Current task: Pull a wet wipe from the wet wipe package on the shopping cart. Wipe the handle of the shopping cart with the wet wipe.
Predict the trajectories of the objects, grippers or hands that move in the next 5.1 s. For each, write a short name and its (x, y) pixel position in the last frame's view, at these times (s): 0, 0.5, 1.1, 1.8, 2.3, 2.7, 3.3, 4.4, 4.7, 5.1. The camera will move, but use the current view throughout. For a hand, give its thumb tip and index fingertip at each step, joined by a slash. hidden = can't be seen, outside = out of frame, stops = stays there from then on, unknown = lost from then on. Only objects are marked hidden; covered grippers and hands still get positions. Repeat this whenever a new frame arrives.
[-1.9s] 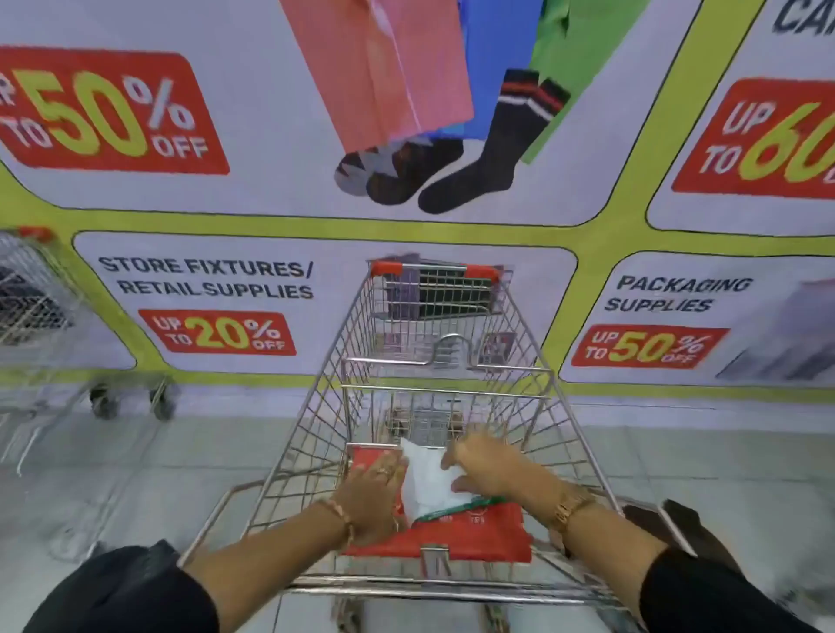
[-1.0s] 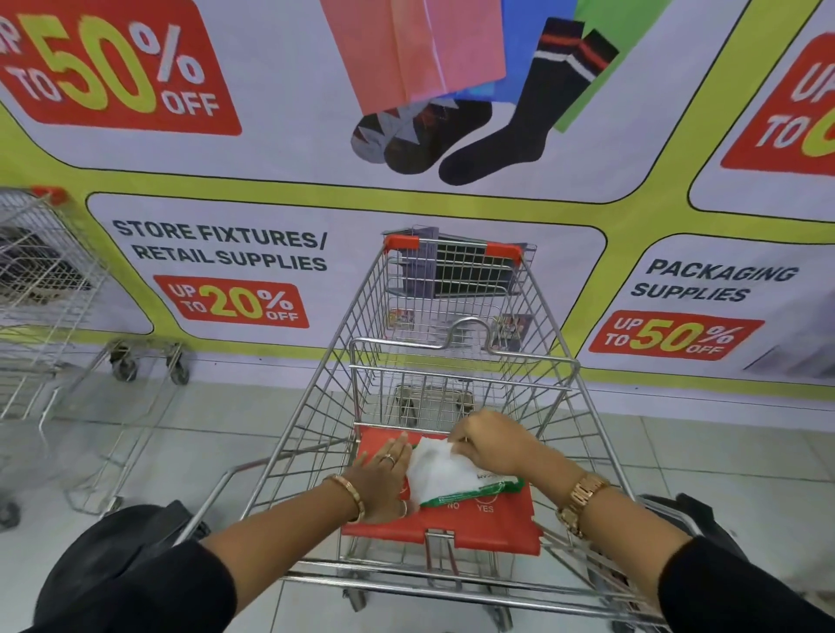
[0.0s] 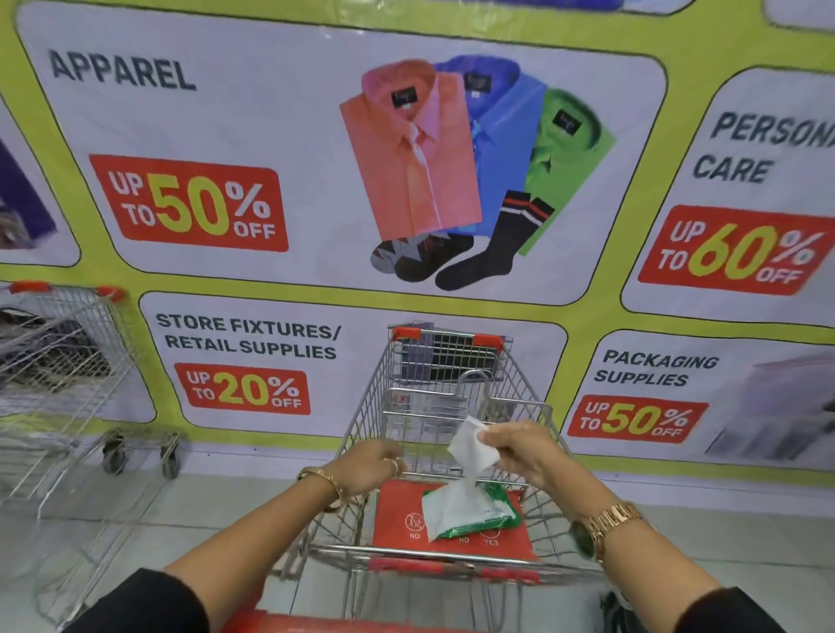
white wet wipe: (471, 448) (457, 463) (467, 462) (489, 441) (498, 552) (500, 620) outside outside (406, 632) outside
left hand: (407, 458)/(406, 454) (435, 463)/(440, 464) (467, 439)/(472, 450) (409, 425)/(419, 422) (380, 531)/(398, 541) (390, 594)/(391, 612) (407, 599)/(402, 594) (280, 513)/(241, 480) (307, 519)/(260, 478) (303, 526)/(271, 481)
right hand: (477, 442)/(478, 438) (475, 470)/(467, 465) (482, 454)/(481, 453) (578, 444)/(582, 442) (603, 525)/(589, 512) (619, 610)/(593, 568) outside/(651, 618) outside (369, 600)/(372, 604) (422, 625)/outside

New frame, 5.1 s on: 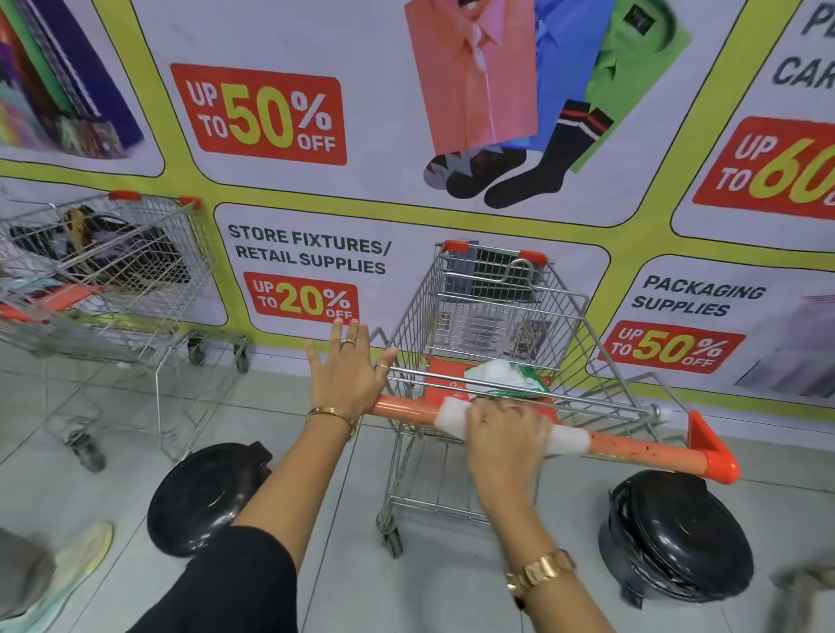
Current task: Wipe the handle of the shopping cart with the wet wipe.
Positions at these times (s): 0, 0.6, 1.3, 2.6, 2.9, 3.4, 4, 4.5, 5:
white wet wipe: (509, 428) (515, 429) (528, 435) (569, 444) (589, 437) (642, 449) (633, 440) (576, 446) (526, 437)
left hand: (391, 346)/(363, 321) (376, 347)/(347, 322) (378, 352)/(350, 332) (381, 353)/(351, 336) (392, 352)/(359, 329) (391, 352)/(363, 331) (397, 353)/(371, 334) stops
right hand: (481, 408)/(481, 427) (489, 400)/(487, 425) (508, 437)/(504, 441) (553, 417)/(540, 434) (573, 409)/(557, 425) (617, 427)/(605, 427) (623, 422)/(611, 419) (560, 420)/(551, 415) (498, 404)/(488, 406)

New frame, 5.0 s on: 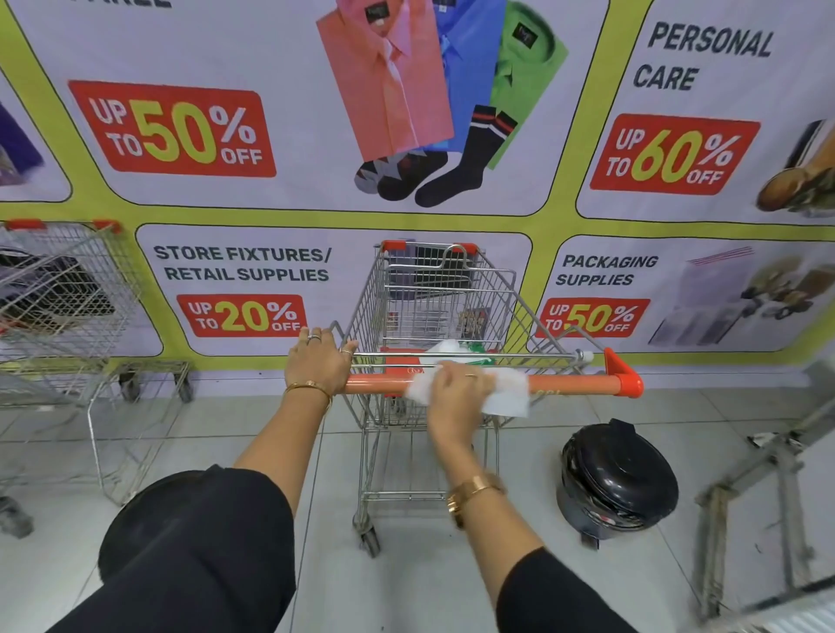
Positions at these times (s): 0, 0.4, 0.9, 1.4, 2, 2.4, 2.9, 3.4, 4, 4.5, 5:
white wet wipe: (472, 390) (536, 384) (428, 385) (427, 386) (429, 388) (476, 383) (477, 381) (478, 382) (431, 385) (463, 386) (566, 386)
right hand: (445, 366)/(438, 371) (520, 365)/(509, 370) (389, 378)/(394, 376) (374, 373)/(390, 376) (387, 376)/(395, 375) (449, 366)/(442, 384) (444, 373)/(445, 392) (444, 365)/(443, 379) (386, 365)/(392, 375) (433, 368)/(432, 387) (535, 371)/(533, 383)

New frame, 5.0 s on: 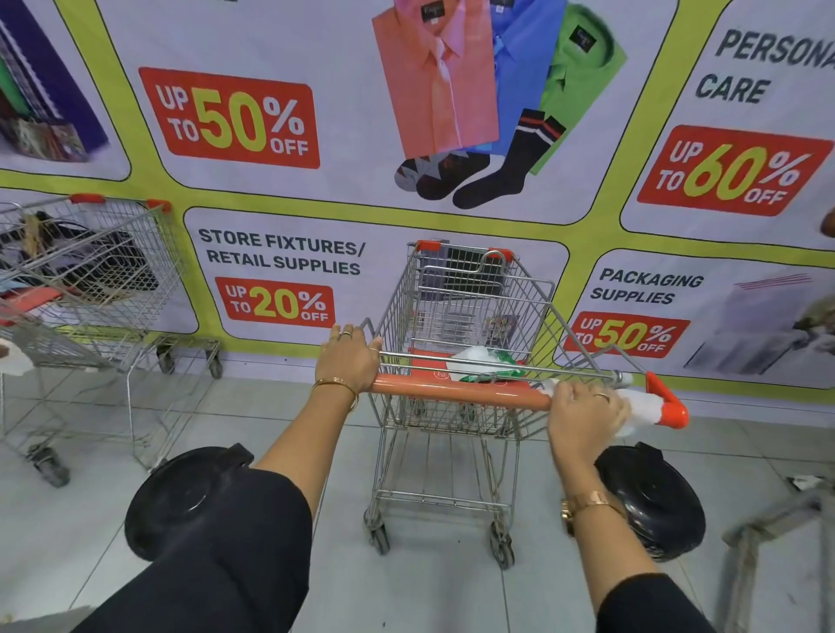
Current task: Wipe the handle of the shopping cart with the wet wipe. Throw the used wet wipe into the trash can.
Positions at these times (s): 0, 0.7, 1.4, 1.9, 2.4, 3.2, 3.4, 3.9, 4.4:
white wet wipe: (600, 405) (609, 406) (520, 353) (692, 354) outside outside (817, 379) (748, 417) (731, 442)
left hand: (377, 338)/(356, 326) (378, 339)/(358, 328) (416, 328)/(405, 310) (636, 352)/(635, 336) (769, 326)/(759, 328) (767, 351)/(771, 357) (742, 356)/(742, 363) (708, 403)/(718, 400) (714, 405)/(706, 390)
right hand: (568, 386)/(564, 398) (577, 392)/(571, 398) (549, 333)/(524, 325) (722, 339)/(683, 313) outside outside outside (793, 426)/(794, 423) (779, 427)/(781, 420)

